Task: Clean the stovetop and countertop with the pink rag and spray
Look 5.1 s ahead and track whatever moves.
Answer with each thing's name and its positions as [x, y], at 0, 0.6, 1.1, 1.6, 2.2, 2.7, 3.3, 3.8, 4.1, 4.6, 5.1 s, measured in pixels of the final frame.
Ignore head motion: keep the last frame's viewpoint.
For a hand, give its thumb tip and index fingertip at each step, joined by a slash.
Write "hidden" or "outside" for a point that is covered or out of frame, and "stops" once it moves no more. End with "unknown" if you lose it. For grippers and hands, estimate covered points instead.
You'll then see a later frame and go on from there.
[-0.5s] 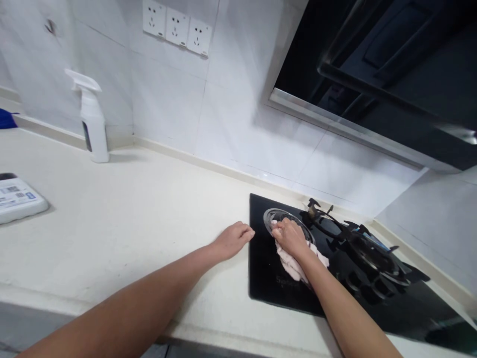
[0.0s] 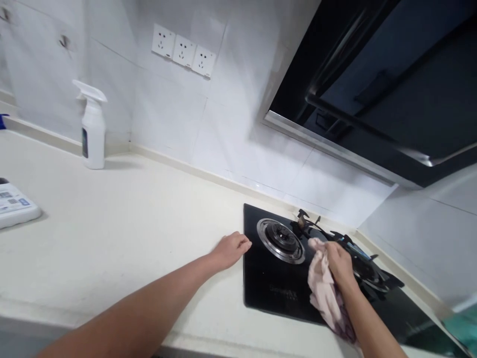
pink rag: [325, 288] [303, 263] [296, 266] [299, 241] [259, 218] [259, 226] [274, 219] [299, 244] [296, 261] [303, 256] [296, 235]
right hand: [327, 243]/[326, 251] [320, 258]/[319, 249] [299, 265]/[293, 255] [297, 228]/[299, 229] [262, 216]/[262, 218] [261, 208]/[258, 212] [280, 218]/[281, 214] [300, 233]/[303, 234] [293, 253]/[294, 246] [308, 235]/[303, 234] unknown

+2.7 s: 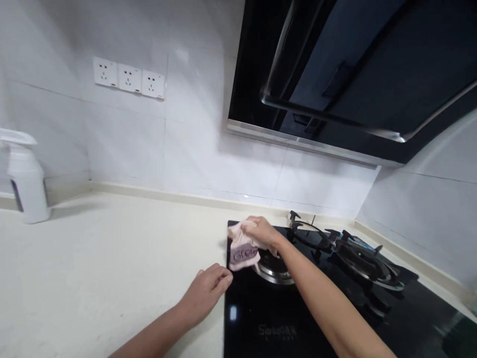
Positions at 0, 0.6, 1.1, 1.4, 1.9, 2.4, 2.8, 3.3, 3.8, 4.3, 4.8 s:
pink rag: [244, 248] [264, 232] [295, 257] [292, 282] [300, 273] [288, 248] [281, 232] [277, 248] [261, 303] [312, 302] [230, 318]
left hand: [230, 274]/[229, 288] [229, 276]/[231, 286] [231, 276]/[230, 287] [232, 279]/[233, 288] [229, 278]/[229, 287] [231, 273]/[230, 287] [230, 274]/[230, 286] [229, 272]/[230, 283] [230, 268]/[231, 276] stops
right hand: [242, 226]/[241, 230] [270, 230]/[271, 224] [292, 244]/[297, 243] [286, 272]/[289, 262] [299, 247]/[295, 245] unknown

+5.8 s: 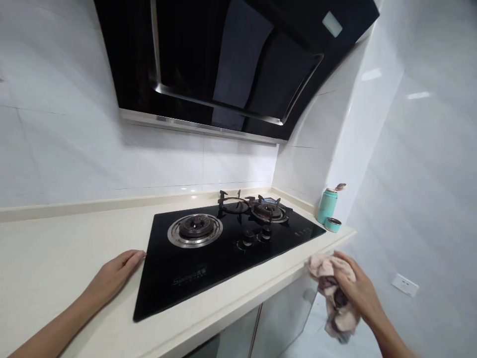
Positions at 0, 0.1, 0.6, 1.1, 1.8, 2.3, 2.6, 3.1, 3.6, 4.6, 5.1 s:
pink rag: [334, 291] [324, 268] [254, 272] [239, 305] [223, 333] outside outside outside [337, 277] outside hidden
left hand: [143, 254]/[146, 259] [143, 254]/[146, 259] [154, 259]/[152, 261] [72, 351]/[82, 334] outside outside outside outside outside outside outside
right hand: [334, 269]/[332, 256] [321, 250]/[320, 239] [246, 276]/[250, 261] [239, 312]/[240, 289] unknown

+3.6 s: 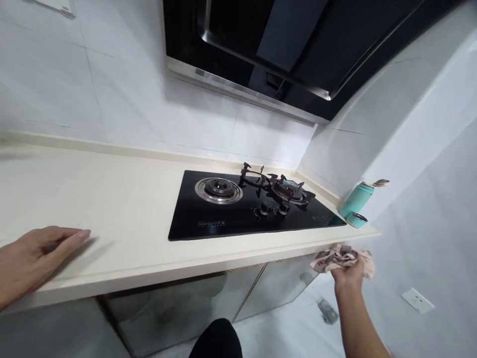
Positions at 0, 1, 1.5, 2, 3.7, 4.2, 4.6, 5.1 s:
pink rag: [342, 261] [175, 301] outside outside [174, 200] [75, 194] [112, 211] [111, 269]
left hand: [87, 232]/[82, 240] [76, 244]/[85, 251] outside/[28, 282] outside/[96, 308] [187, 186]/[184, 175] [85, 179]/[76, 169] [130, 194]/[124, 183] [126, 260]/[139, 229]
right hand: [351, 250]/[349, 249] [191, 271]/[186, 270] outside [90, 334]/[113, 294] unknown

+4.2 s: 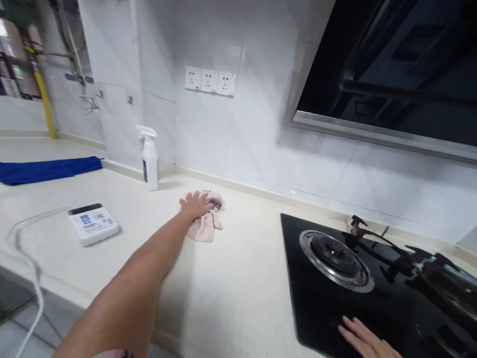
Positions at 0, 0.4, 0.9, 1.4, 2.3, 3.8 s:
pink rag: [204, 216] [228, 242] [238, 333] [177, 254] [161, 317] [24, 349]
left hand: [213, 205]/[207, 194] [244, 230]/[237, 215] [257, 335]/[260, 284] [187, 239]/[186, 221] [162, 327]/[160, 289] outside/[25, 297]

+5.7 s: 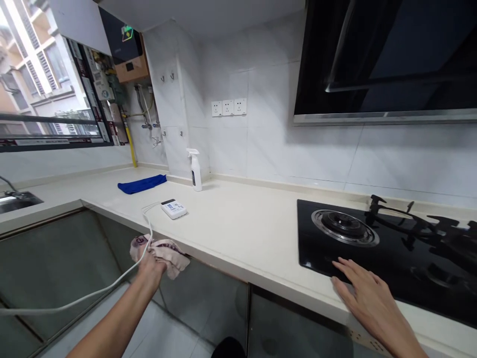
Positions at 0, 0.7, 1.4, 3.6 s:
pink rag: [162, 255] [288, 313] outside [351, 343]
left hand: [150, 231]/[158, 233] [274, 280]/[280, 276] [316, 321]/[340, 338] [290, 305]/[292, 306]
right hand: [335, 280]/[332, 266] [336, 271]/[332, 265] outside [399, 345]/[394, 341]

